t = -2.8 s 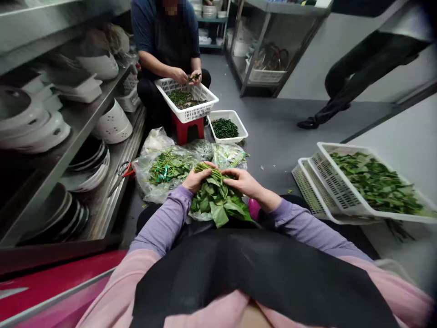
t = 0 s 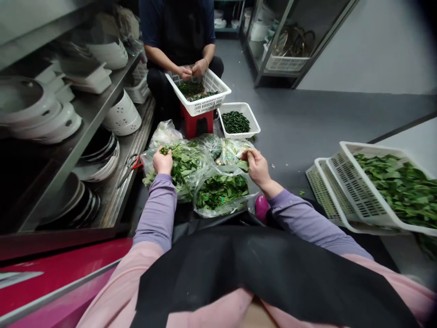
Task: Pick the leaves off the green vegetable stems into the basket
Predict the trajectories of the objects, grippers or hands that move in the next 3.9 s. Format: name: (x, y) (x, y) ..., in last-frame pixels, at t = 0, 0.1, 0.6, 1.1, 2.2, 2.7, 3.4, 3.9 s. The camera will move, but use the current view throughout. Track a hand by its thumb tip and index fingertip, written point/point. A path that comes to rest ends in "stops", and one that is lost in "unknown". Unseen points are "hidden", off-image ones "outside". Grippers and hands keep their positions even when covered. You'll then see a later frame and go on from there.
bunch of leafy green stems: hidden (183, 165) (216, 184) (215, 186) (194, 171) (213, 183) (210, 184) (199, 171)
handful of picked green leaves: (244, 163) (245, 163) (237, 197) (241, 183) (238, 167) (233, 199) (251, 196) (235, 190)
right hand: (296, 152)/(290, 154) (296, 156)/(292, 156) (267, 172)/(267, 169) (277, 168)/(280, 173) (284, 158)/(282, 160) (271, 179)/(271, 178) (283, 173)/(278, 174) (280, 166)/(283, 171)

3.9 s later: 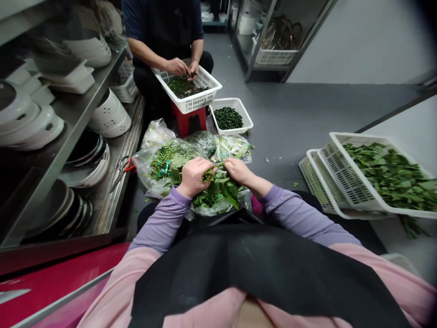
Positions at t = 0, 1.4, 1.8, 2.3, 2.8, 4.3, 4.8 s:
bunch of leafy green stems: (190, 173) (194, 176) (208, 184) (201, 183) (192, 187) (196, 173) (210, 141)
handful of picked green leaves: (230, 190) (248, 182) (235, 188) (223, 184) (227, 177) (240, 177) (322, 141)
left hand: (264, 169)/(261, 168) (236, 147)/(241, 144) (259, 159)/(264, 153) (251, 156)/(251, 153) (247, 155)/(250, 155) (242, 154)/(241, 151) (226, 146)/(224, 152)
right hand: (275, 162)/(277, 167) (281, 165)/(280, 165) (260, 168)/(258, 165) (252, 159)/(255, 158) (258, 157)/(262, 159) (283, 156)/(285, 161) (409, 154)/(407, 158)

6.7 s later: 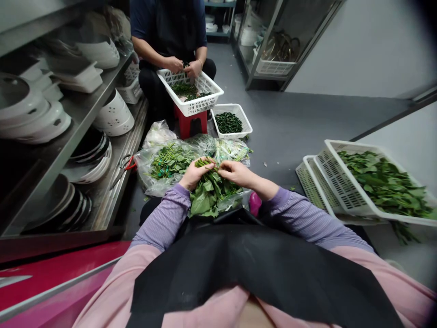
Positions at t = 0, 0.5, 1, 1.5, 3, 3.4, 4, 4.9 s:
bunch of leafy green stems: (207, 188) (208, 189) (208, 190) (204, 190) (212, 186) (181, 171) (171, 168) (199, 185)
handful of picked green leaves: hidden hidden hidden hidden hidden (239, 161) (227, 166) (221, 173)
left hand: (261, 165)/(262, 163) (260, 167)/(263, 159) (264, 167)/(267, 163) (258, 160)/(257, 162) (263, 162)/(260, 164) (230, 150)/(226, 145) (205, 143)/(203, 143) (252, 158)/(255, 153)
right hand: (268, 172)/(268, 173) (267, 167)/(267, 168) (271, 168)/(269, 172) (266, 181)/(272, 185) (269, 163)/(269, 169) (279, 144)/(279, 150) (267, 148)/(269, 150) (264, 156)/(263, 158)

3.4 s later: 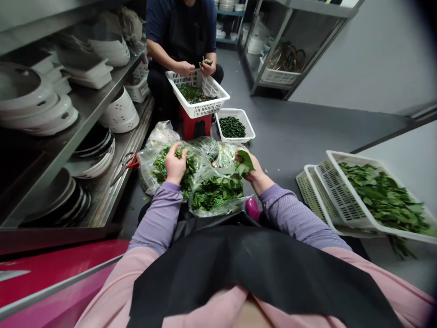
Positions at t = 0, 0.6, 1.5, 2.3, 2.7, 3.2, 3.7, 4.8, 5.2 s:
bunch of leafy green stems: (187, 169) (176, 165) (205, 184) (207, 189) (209, 188) (208, 186) (209, 190) (200, 181) (206, 183)
handful of picked green leaves: (244, 163) (233, 167) (227, 174) (237, 179) (227, 186) (230, 180) (236, 187) (231, 180) (238, 178)
left hand: (236, 151)/(232, 146) (212, 143)/(209, 142) (259, 161)/(262, 156) (262, 162)/(264, 162) (259, 161)/(262, 161) (262, 162)/(265, 157) (265, 165)/(268, 164) (261, 163)/(260, 166) unknown
right hand: (286, 149)/(285, 155) (274, 152)/(275, 153) (270, 159)/(269, 162) (283, 158)/(280, 169) (263, 175)/(265, 170) (273, 166)/(272, 166) (271, 178)/(270, 179) (275, 169)/(277, 173) (285, 163)/(284, 169)

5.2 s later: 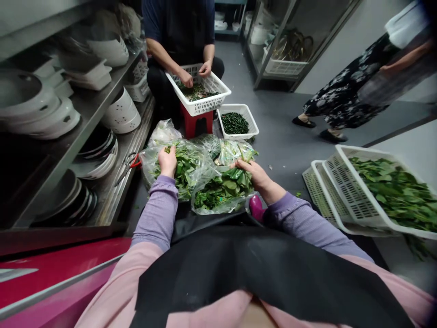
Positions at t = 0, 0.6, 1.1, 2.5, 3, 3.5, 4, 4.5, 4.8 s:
bunch of leafy green stems: (204, 184) (214, 187) (207, 179) (207, 184) (191, 172) (187, 169) (213, 180) (228, 171) (220, 173)
handful of picked green leaves: (236, 178) (232, 186) (241, 176) (242, 182) (235, 190) (234, 187) (232, 185) (240, 175) (241, 174)
right hand: (284, 161)/(284, 167) (264, 171)/(263, 167) (279, 164)/(280, 166) (286, 162)/(285, 165) (273, 176)/(273, 180) unknown

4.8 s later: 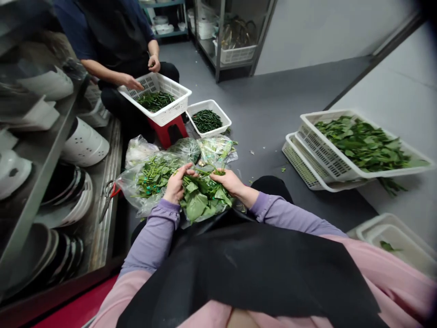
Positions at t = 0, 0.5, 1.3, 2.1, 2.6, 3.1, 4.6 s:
bunch of leafy green stems: (194, 196) (179, 205) (165, 201) (184, 214) stops
handful of picked green leaves: (216, 190) (223, 192) (216, 202) (205, 208) (214, 204) (216, 206) (216, 203)
left hand: (234, 165)/(239, 163) (229, 166)/(231, 165) (242, 176)/(243, 175) (226, 167)/(235, 158) (234, 168)/(239, 166) (243, 174)/(241, 179) (241, 172)/(239, 179)
right hand: (257, 175)/(259, 174) (262, 167)/(263, 166) (254, 173)/(255, 177) (240, 184)/(238, 179) (249, 178)/(248, 179) (249, 183)/(249, 182) (256, 177)/(257, 177)

